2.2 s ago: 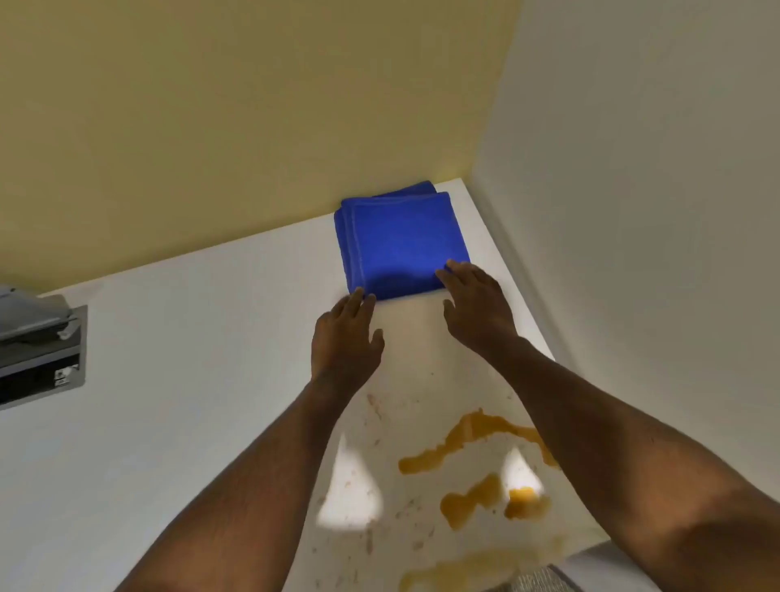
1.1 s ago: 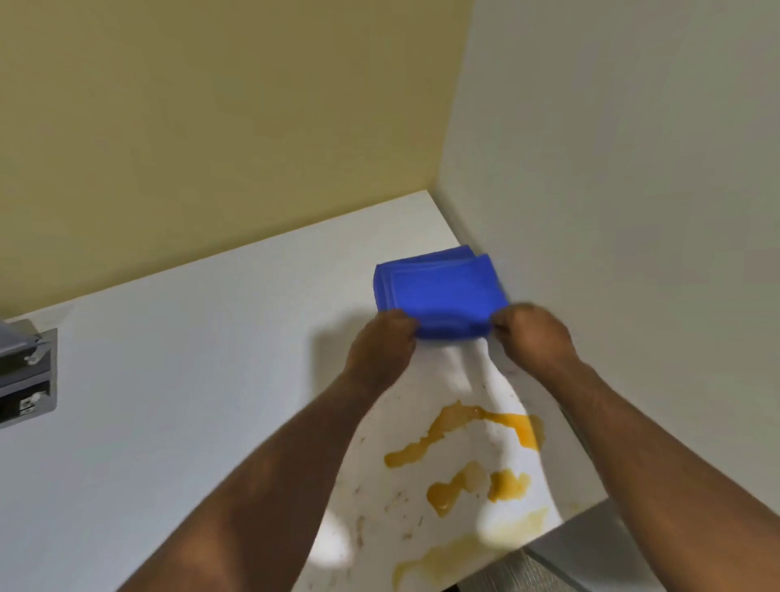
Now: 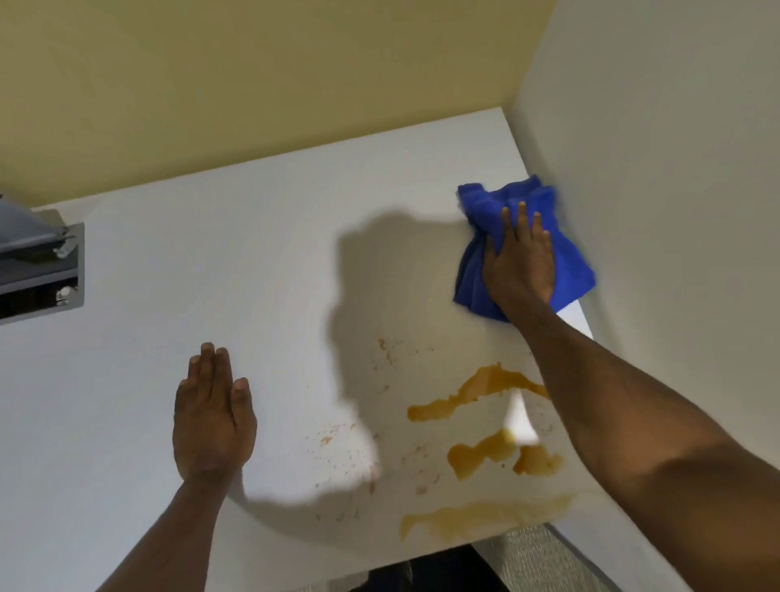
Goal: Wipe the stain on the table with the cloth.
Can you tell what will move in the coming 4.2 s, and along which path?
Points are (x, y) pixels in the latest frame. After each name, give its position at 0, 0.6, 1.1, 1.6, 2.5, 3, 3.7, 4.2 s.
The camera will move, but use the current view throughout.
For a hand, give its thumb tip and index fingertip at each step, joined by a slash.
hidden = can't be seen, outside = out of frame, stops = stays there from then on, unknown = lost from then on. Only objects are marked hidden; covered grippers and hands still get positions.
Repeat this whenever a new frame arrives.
blue cloth: (522, 251) (507, 264) (423, 365) (367, 440) (423, 356) (538, 336) (482, 439) (423, 487)
left hand: (234, 385)/(215, 357) (235, 384)/(215, 352) (235, 382)/(217, 352) (222, 432)/(209, 394) (220, 466)/(194, 428) (253, 424)/(226, 386) stops
right hand: (496, 241)/(514, 209) (478, 253)/(490, 220) (411, 349)/(402, 319) (349, 452)/(323, 426) (389, 362)/(380, 326) (525, 327)/(527, 292) (464, 441)/(462, 402) (411, 493)/(395, 454)

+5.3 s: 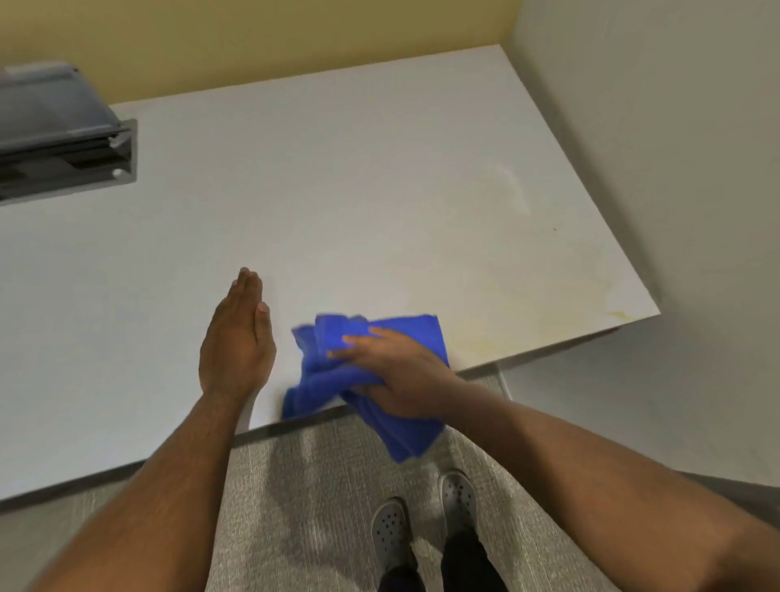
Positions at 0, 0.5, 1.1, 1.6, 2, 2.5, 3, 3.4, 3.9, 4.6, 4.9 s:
blue cloth: (372, 376) (430, 336) (547, 245) (613, 298) (577, 316) (422, 363) (297, 401) (505, 341) (561, 320) (383, 326) (332, 377)
left hand: (261, 307)/(253, 278) (287, 307)/(268, 279) (335, 315)/(313, 284) (335, 313)/(313, 283) (333, 314)/(313, 281) (324, 314)/(313, 279) (183, 345)/(175, 323) (189, 345)/(179, 316) (226, 325)/(208, 289) (234, 317)/(221, 284) (231, 317)/(220, 285)
right hand: (362, 386)/(342, 360) (409, 345)/(404, 312) (534, 237)/(523, 215) (624, 291)/(618, 268) (578, 321)/(615, 316) (431, 353)/(467, 370) (335, 378)/(358, 403) (545, 329)/(529, 336) (555, 302)/(590, 289) (345, 313)/(356, 280) (304, 394)/(292, 355)

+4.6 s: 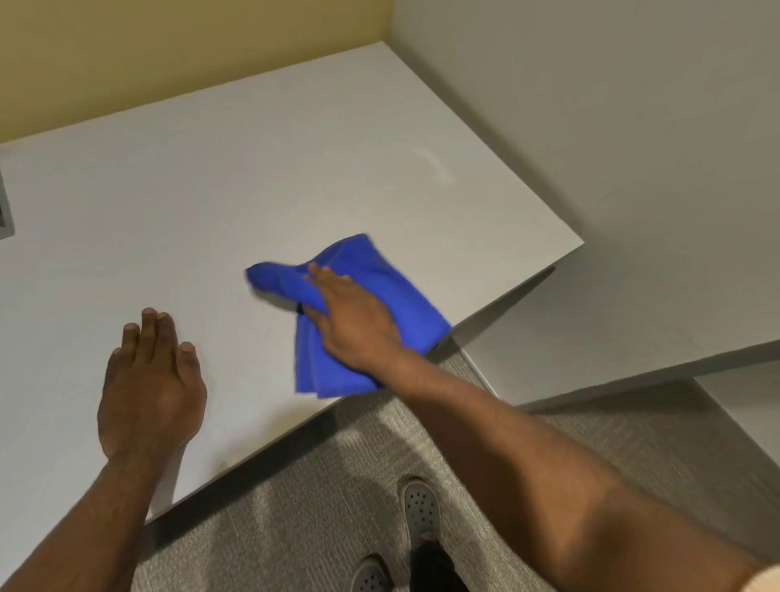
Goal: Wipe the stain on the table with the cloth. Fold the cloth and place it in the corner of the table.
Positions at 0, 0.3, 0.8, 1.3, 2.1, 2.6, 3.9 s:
blue cloth: (350, 315) (311, 381) (391, 340) (447, 271) (418, 237) (418, 233) (362, 59)
left hand: (183, 349)/(158, 319) (180, 350)/(156, 322) (188, 355)/(159, 323) (205, 352)/(166, 330) (393, 238)/(375, 255) (377, 258)/(363, 229) (319, 50)/(310, 49)
right hand: (307, 312)/(310, 276) (286, 407)/(261, 370) (387, 378)/(363, 336) (422, 242)/(422, 242) (456, 237)/(468, 207) (475, 227)/(468, 217) (394, 33)/(400, 16)

